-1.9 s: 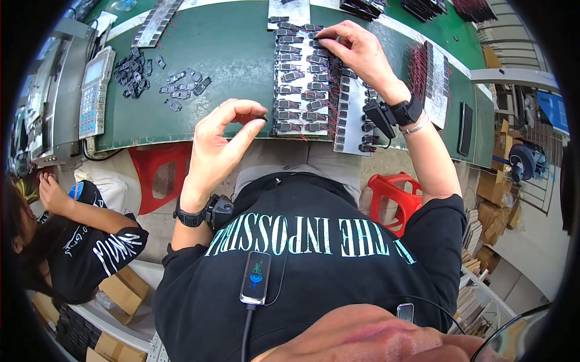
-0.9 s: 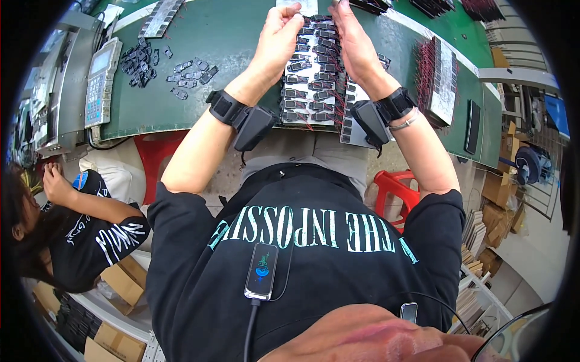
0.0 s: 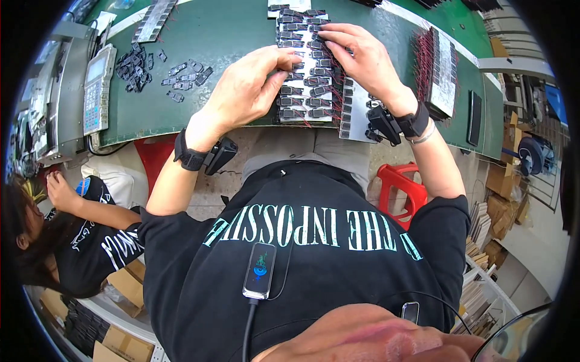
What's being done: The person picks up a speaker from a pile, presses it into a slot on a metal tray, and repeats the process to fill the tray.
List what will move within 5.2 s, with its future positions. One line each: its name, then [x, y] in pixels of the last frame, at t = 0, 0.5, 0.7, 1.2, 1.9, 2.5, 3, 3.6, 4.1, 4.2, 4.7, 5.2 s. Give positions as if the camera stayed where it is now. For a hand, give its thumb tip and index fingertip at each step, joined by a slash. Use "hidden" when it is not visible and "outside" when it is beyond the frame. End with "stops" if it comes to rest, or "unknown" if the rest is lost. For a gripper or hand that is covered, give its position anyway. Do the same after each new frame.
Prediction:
small black speaker: hidden [282, 63] [304, 73] [320, 85] [291, 109] [304, 100] [303, 101] [303, 107] [378, 92] [392, 91] [409, 100] [339, 140]
black plastic speaker housing: [204, 76] [204, 76] [204, 76] [204, 76] [204, 76] [204, 76] [204, 76] [204, 76] [204, 76] [204, 76] [217, 74] [261, 78]
left hand: [283, 73]/[293, 62] [274, 63]/[284, 53] [289, 67]/[299, 54] [271, 92]/[281, 106] [276, 111]/[277, 101] [264, 119]/[270, 118] [290, 110]/[293, 103] [284, 109]/[284, 106] [220, 148]/[219, 147] [215, 145]/[210, 142] [210, 83]/[207, 78] [311, 132]/[326, 126]
right hand: [334, 45]/[325, 33] [319, 69]/[308, 58] [315, 75]/[307, 61] [332, 83]/[316, 76] [300, 103]/[291, 98] [315, 93]/[301, 90] [315, 98]/[304, 92] [310, 105]/[297, 102] [380, 93]/[366, 84] [393, 93]/[381, 82] [412, 102]/[406, 96] [351, 135]/[343, 131]

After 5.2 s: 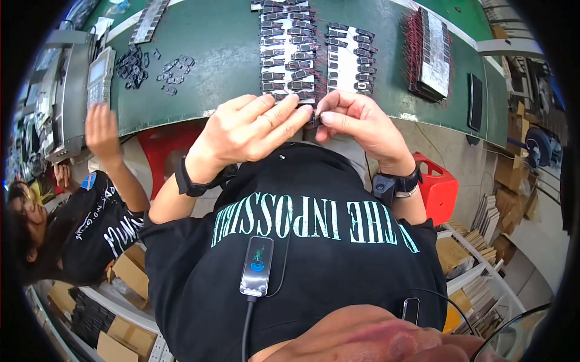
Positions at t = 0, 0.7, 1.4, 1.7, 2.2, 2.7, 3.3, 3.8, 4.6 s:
small black speaker: [317, 119] [327, 80] [323, 77] [327, 79] [378, 80] [344, 72] [356, 82] [331, 132] [311, 95]
black plastic speaker housing: [240, 67] [319, 75] [318, 73] [324, 76] [380, 79] [347, 71] [358, 82] [333, 131] [311, 95]
metal tray partly filled with speakers: [349, 67] [349, 67] [349, 67] [349, 67] [349, 67] [349, 67] [354, 72] [344, 74] [302, 43]
left hand: [288, 113]/[301, 105] [313, 89]/[316, 68] [313, 84]/[318, 64] [320, 86]/[325, 68] [332, 56]/[333, 50] [324, 48]/[317, 48] [333, 34]/[327, 33] [350, 21]/[340, 21] outside
right hand: [328, 113]/[321, 111] [340, 80]/[340, 71] [332, 76]/[330, 66] [335, 78]/[330, 64] [381, 88]/[383, 74] [349, 82]/[350, 70] [368, 95]/[370, 83] [340, 139]/[339, 130] [324, 99]/[322, 91]

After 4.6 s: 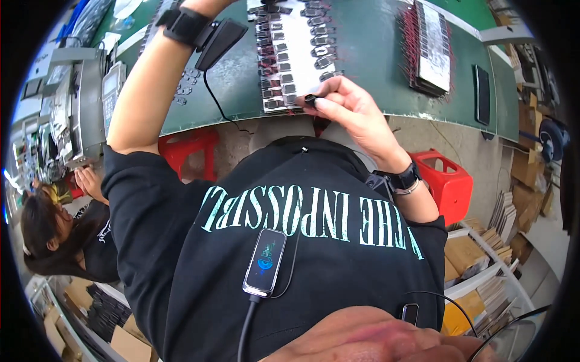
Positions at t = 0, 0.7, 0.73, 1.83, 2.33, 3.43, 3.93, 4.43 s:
small black speaker: [311, 100] [305, 87] stops
black plastic speaker housing: [311, 100] [305, 87] stops
metal tray partly filled with speakers: [298, 51] [283, 55] stops
small black speaker: hidden [264, 39] [264, 39] [269, 41] [271, 38] [292, 32] [292, 53] [312, 46]
black plastic speaker housing: hidden hidden hidden [219, 59] [219, 59] [219, 59] [219, 59] [227, 70]
left hand: outside [238, 26]/[242, 22] [236, 34]/[240, 29] [222, 65]/[226, 64] [228, 68]/[233, 67] [198, 77]/[194, 75] [224, 77]/[218, 73] [234, 80]/[231, 74]
right hand: [323, 104]/[321, 95] [305, 91]/[304, 82] [302, 84]/[302, 74] [268, 37]/[267, 28] [270, 37]/[269, 31] [287, 33]/[281, 32] [288, 45]/[284, 39] [314, 44]/[308, 40]

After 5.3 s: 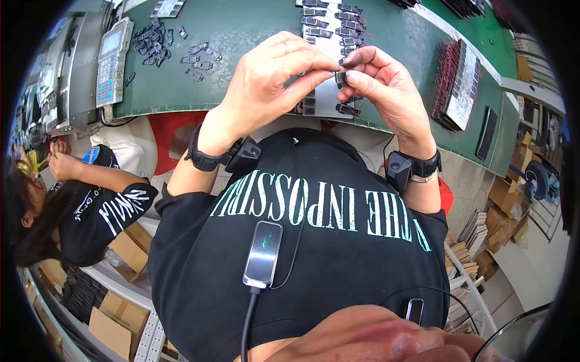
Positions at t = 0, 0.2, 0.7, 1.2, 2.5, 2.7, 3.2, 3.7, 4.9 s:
small black speaker: [341, 77] [337, 83] [340, 97] [349, 69] [320, 84] [317, 84] [322, 83] [355, 55] [344, 63]
black plastic speaker housing: hidden hidden [265, 46] [265, 46] [265, 46] [265, 46] [265, 46] [265, 46] [294, 41]
left hand: [324, 76]/[330, 65] [319, 80]/[326, 73] [318, 76]/[316, 79] [298, 100]/[298, 105] [306, 80]/[307, 71] [300, 82]/[302, 71] [295, 86]/[295, 80] [250, 75]/[240, 69] [269, 56]/[281, 41]
right hand: [351, 74]/[344, 65] [348, 79]/[342, 68] [349, 92]/[340, 84] [360, 72]/[346, 59] [329, 82]/[321, 73] [327, 81]/[320, 73] [332, 79]/[318, 72] [362, 59]/[353, 47] [353, 66]/[345, 57]

